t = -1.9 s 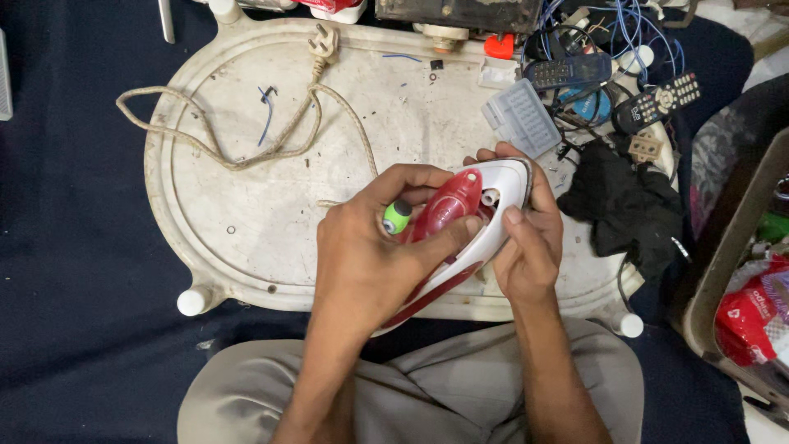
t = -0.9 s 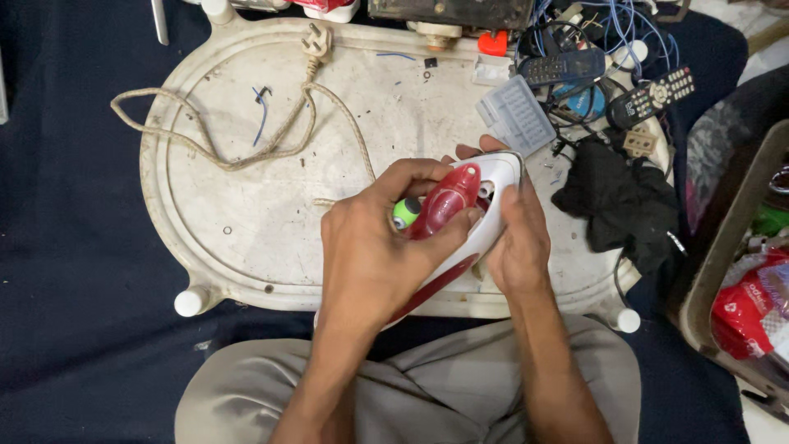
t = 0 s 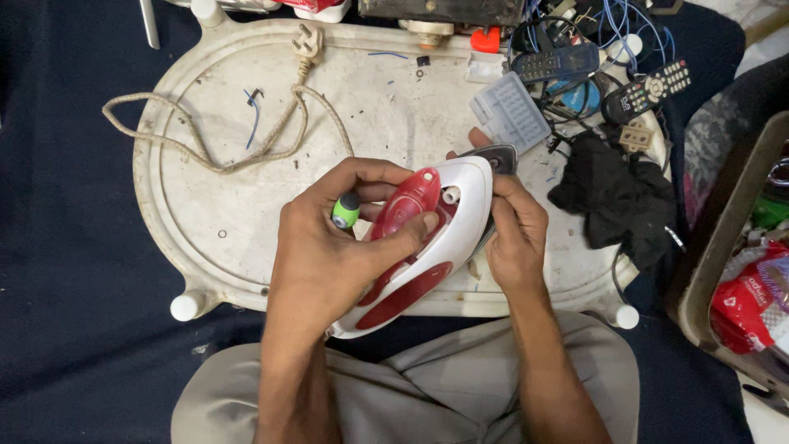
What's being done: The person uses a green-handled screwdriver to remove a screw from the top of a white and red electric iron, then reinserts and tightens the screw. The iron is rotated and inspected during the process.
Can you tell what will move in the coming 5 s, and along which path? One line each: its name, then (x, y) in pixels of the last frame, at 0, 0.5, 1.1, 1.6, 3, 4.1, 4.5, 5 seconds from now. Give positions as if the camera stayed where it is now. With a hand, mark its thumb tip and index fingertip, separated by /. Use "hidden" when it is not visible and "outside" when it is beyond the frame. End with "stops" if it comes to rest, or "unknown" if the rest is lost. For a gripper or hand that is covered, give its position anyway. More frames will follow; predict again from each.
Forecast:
green-handled screwdriver: (345, 212) (357, 211) (366, 211) (362, 210) (344, 215) stops
left hand: (431, 223)/(411, 182) (440, 221)/(417, 182) (443, 219)/(418, 184) (438, 220)/(411, 184) (416, 228)/(389, 189) stops
right hand: (488, 194)/(466, 176) (525, 204)/(471, 175) (498, 190)/(472, 173) (478, 209)/(520, 139) (469, 194)/(490, 153) (472, 193)/(499, 136) (466, 191)/(490, 137) (474, 200)/(487, 139)

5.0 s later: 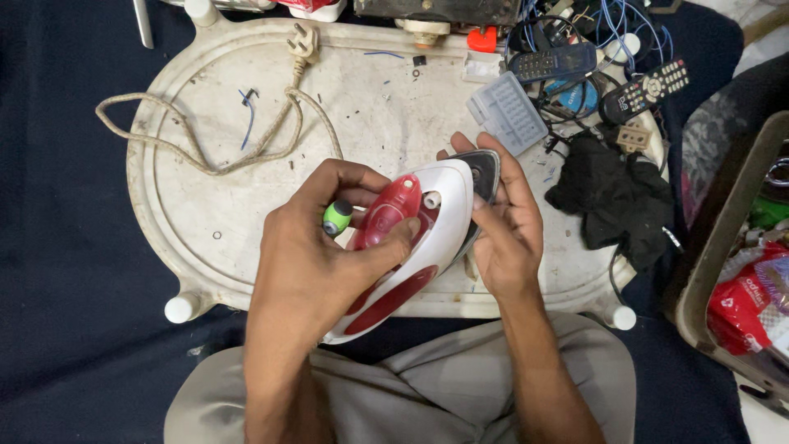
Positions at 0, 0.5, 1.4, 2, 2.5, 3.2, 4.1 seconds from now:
white and red electric iron: (398, 252) (417, 246) (427, 248) (423, 246) (416, 242) (403, 251) (395, 252)
green-handled screwdriver: (337, 218) (362, 212) (395, 230) (362, 200) (445, 211) hidden (465, 198)
left hand: (410, 232)/(381, 187) (437, 217)/(403, 177) (446, 215)/(431, 179) (420, 196)/(399, 144) (472, 219)/(471, 165) (474, 240)/(494, 175) (463, 234)/(496, 174)
right hand: (470, 201)/(484, 139) (451, 219)/(474, 143) (462, 215)/(478, 143) (465, 201)/(484, 144) (478, 209)/(488, 145) (455, 203)/(482, 163) (433, 207)/(461, 171)

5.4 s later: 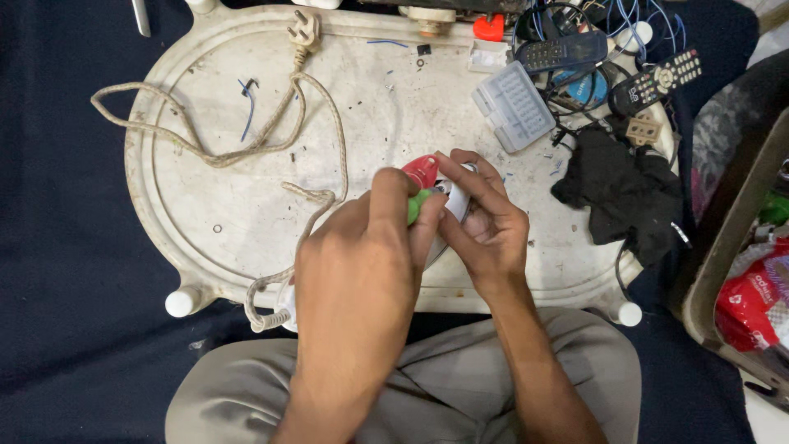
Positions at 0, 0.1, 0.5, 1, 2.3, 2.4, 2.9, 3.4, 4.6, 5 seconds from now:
white and red electric iron: (394, 241) (395, 240) (391, 238) (388, 238) (410, 255) (411, 254) (405, 263) (396, 258) (410, 256) (409, 256)
left hand: (437, 201)/(403, 200) (432, 206)/(404, 206) (425, 222)/(404, 205) (420, 232)/(403, 218) (429, 253)/(418, 241) (436, 250)/(421, 245) (416, 244)/(414, 216) (398, 274)/(402, 256) (433, 240)/(427, 216) (434, 225)/(421, 194)
right hand: (432, 216)/(443, 162) (431, 218)/(442, 162) (433, 216)/(436, 163) (432, 220)/(436, 164) (445, 232)/(461, 178) (444, 233)/(458, 179) (431, 240)/(452, 181) (416, 246)/(440, 180) (441, 221)/(459, 163) (442, 220)/(460, 165)

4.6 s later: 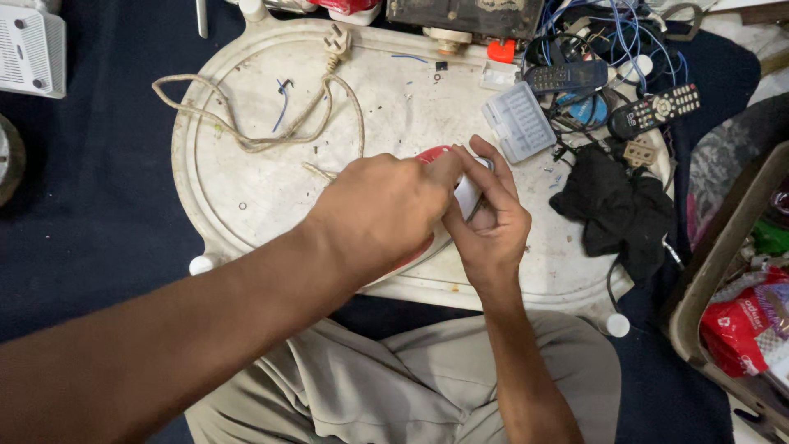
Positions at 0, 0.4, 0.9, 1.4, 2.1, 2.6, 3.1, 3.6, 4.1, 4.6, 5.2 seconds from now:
white and red electric iron: (409, 227) (409, 227) (407, 231) (408, 223) (400, 232) (400, 227) (396, 243) (400, 234) (391, 241) (403, 229) (398, 237)
left hand: (428, 207)/(425, 187) (431, 198)/(422, 172) (405, 210)/(400, 191) (436, 207)/(426, 207) (417, 222)/(413, 206) (417, 214)/(417, 189) (396, 218)/(387, 205) (430, 203)/(414, 201) (379, 219)/(385, 176) (422, 206)/(407, 201) (385, 199)/(369, 189)
right hand: (439, 200)/(457, 149) (439, 199)/(458, 151) (445, 200)/(461, 151) (440, 201)/(460, 152) (431, 209)/(448, 161) (434, 201)/(454, 158) (432, 204)/(456, 161) (434, 197)/(474, 154) (438, 198)/(465, 151) (436, 196)/(467, 147) (442, 194)/(472, 148)

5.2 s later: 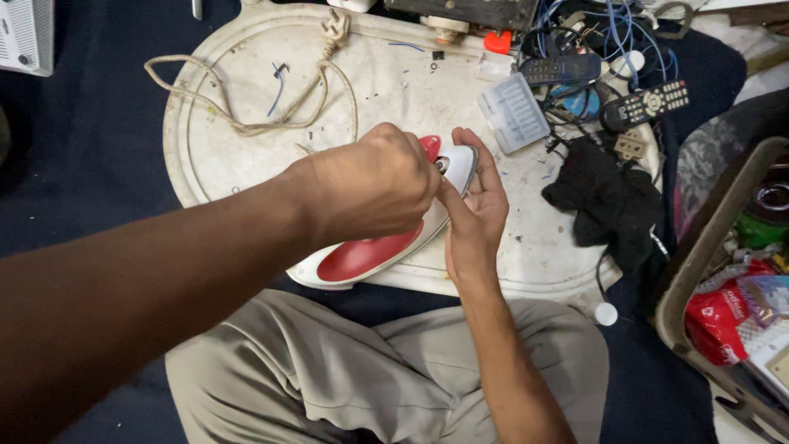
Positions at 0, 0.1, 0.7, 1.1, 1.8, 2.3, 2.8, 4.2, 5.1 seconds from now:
white and red electric iron: (390, 224) (392, 223) (399, 214) (392, 221) (390, 226) (399, 212) (391, 222) (394, 213) (403, 204)
left hand: (377, 186)/(361, 174) (380, 196)/(370, 184) (423, 204)/(413, 189) (398, 190)/(383, 177) (370, 194)/(361, 173) (407, 199)/(399, 193) (384, 194)/(370, 186) (381, 196)/(364, 188) (415, 138)/(395, 136)

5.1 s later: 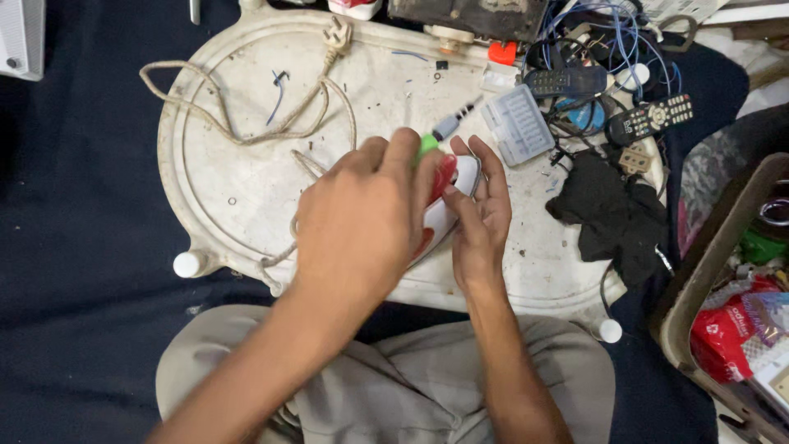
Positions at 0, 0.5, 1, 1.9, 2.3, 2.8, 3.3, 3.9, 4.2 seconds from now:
white and red electric iron: (413, 224) (392, 220) (399, 218) (400, 220) (441, 211) (432, 221) (421, 244) (415, 249) (417, 252)
green-handled screwdriver: (434, 138) (433, 147) (417, 141) (421, 158) (446, 167) (436, 156) (428, 172) (420, 171) (424, 184)
left hand: (433, 167)/(411, 162) (437, 158)/(420, 154) (426, 148)/(413, 152) (427, 164)/(421, 167) (457, 181)/(449, 167) (446, 169)/(442, 163) (435, 183)/(431, 173) (424, 181)/(421, 170) (421, 192)/(420, 178)
right hand: (449, 195)/(473, 142) (454, 194)/(461, 151) (454, 184)/(456, 147) (453, 190)/(456, 152) (487, 195)/(510, 133) (473, 174)/(486, 131) (463, 182)/(463, 138) (452, 192)/(467, 148) (456, 193)/(465, 153)

